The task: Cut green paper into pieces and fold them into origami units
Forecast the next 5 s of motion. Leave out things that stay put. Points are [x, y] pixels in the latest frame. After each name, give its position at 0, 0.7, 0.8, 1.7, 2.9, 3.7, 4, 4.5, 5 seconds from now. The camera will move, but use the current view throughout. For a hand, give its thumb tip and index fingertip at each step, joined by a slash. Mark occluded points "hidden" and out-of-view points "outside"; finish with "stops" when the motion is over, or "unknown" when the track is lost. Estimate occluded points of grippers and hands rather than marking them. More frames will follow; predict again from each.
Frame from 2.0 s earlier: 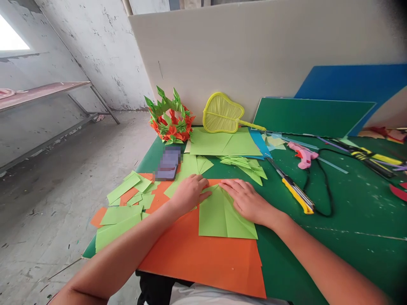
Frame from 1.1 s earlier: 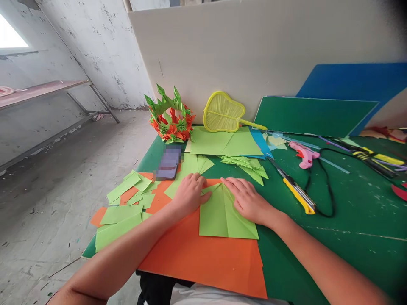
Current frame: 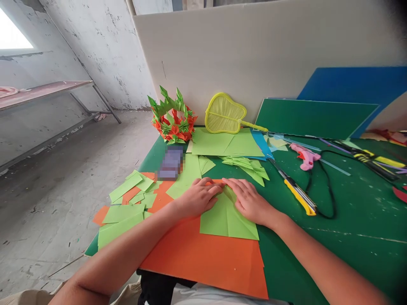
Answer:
creased light green origami sheet: [227, 214] [234, 220] [234, 219] [231, 195] [231, 199] [227, 196] [227, 199] [226, 201] [225, 201]
left hand: [217, 199]/[221, 193] [220, 202]/[220, 200] [222, 205]/[219, 199] [222, 204]/[218, 200] [228, 229]/[240, 219] [232, 217]/[237, 207] [235, 214]/[238, 204] [234, 214]/[229, 187] [234, 214]/[227, 188]
right hand: [239, 198]/[223, 180] [235, 193]/[224, 182] [234, 193]/[224, 182] [229, 207]/[223, 180] [245, 189]/[232, 174] [242, 186]/[241, 169] [241, 187]/[235, 179] [235, 195]/[228, 197] [234, 199]/[225, 197]

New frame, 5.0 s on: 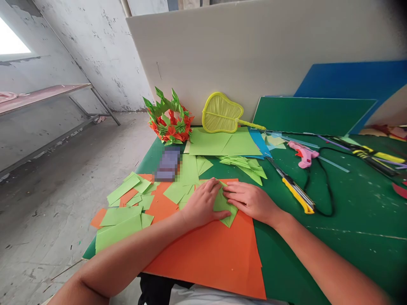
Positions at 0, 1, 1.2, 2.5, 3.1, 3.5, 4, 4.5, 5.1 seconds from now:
left hand: [231, 214]/[224, 188] [229, 213]/[222, 189] [229, 213]/[222, 190] [230, 214]/[221, 193] [231, 214]/[223, 194] [230, 215]/[220, 196] [230, 215]/[220, 196] [229, 216]/[221, 194] [210, 188]/[207, 173]
right hand: [230, 200]/[221, 198] [230, 200]/[221, 196] [231, 200]/[221, 197] [230, 199]/[222, 199] [227, 195]/[221, 192] [233, 189]/[234, 197] [240, 186]/[238, 193] [235, 194]/[226, 190] [229, 206]/[222, 197]

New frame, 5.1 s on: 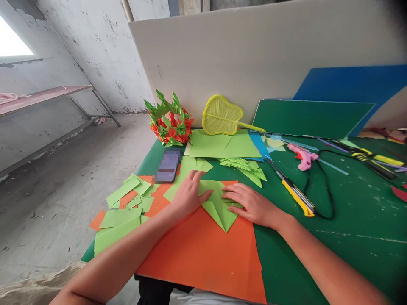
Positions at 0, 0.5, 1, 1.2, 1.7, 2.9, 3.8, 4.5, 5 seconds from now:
left hand: [210, 190]/[207, 175] [203, 188]/[202, 174] [213, 190]/[215, 190] [214, 194]/[217, 195] [218, 195]/[218, 197] [216, 208]/[222, 211] [218, 206]/[222, 208] [216, 203]/[221, 203] [209, 200]/[217, 201]

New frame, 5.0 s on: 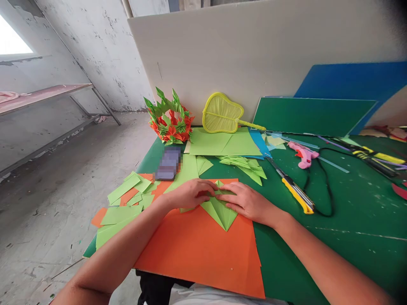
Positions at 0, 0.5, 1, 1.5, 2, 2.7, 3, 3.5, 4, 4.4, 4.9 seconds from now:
left hand: [209, 197]/[216, 198] [209, 195]/[213, 196] [206, 195]/[218, 185] [208, 199]/[215, 194] [201, 201]/[199, 206] [201, 198]/[204, 202] [211, 192]/[211, 195] [212, 194]/[216, 190] [211, 195]/[215, 191] [211, 194]/[219, 188] [210, 194]/[219, 188]

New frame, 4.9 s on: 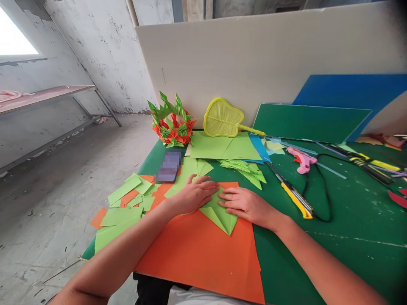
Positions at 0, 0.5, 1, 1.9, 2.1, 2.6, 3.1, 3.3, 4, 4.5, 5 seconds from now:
creased light green origami sheet: [219, 210] [220, 211] [221, 219] [224, 225] [224, 225] [223, 226] [223, 227] [223, 226] [226, 225] [227, 223] [228, 220]
left hand: [211, 196]/[220, 191] [212, 196]/[221, 190] [214, 205]/[220, 201] [217, 215]/[220, 207] [217, 216]/[220, 207] [216, 215]/[221, 204] [217, 214]/[221, 202] [216, 214]/[223, 202] [215, 214]/[223, 202] [218, 214]/[216, 206] [219, 216]/[222, 214]
right hand: [227, 210]/[216, 204] [229, 210]/[216, 204] [229, 220]/[219, 215] [231, 220]/[226, 215] [231, 217]/[225, 216] [229, 218]/[225, 217] [230, 219]/[226, 220] [229, 219]/[226, 218] [247, 204]/[239, 213] [238, 223]/[233, 204] [240, 198]/[234, 193]

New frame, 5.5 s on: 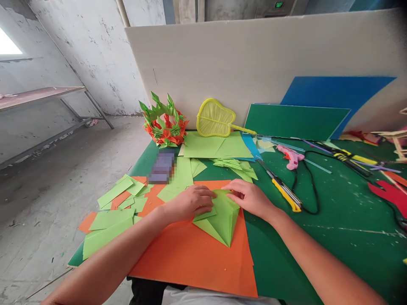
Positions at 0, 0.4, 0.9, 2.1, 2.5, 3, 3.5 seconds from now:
left hand: [212, 209]/[213, 210] [212, 209]/[214, 210] [210, 209]/[210, 207] [210, 210]/[212, 204] [208, 210]/[218, 197] stops
right hand: [230, 194]/[222, 190] [231, 193]/[222, 195] [229, 196]/[223, 200] [230, 196]/[222, 199] [229, 196]/[222, 201] [230, 195]/[224, 201] [228, 194]/[214, 194]

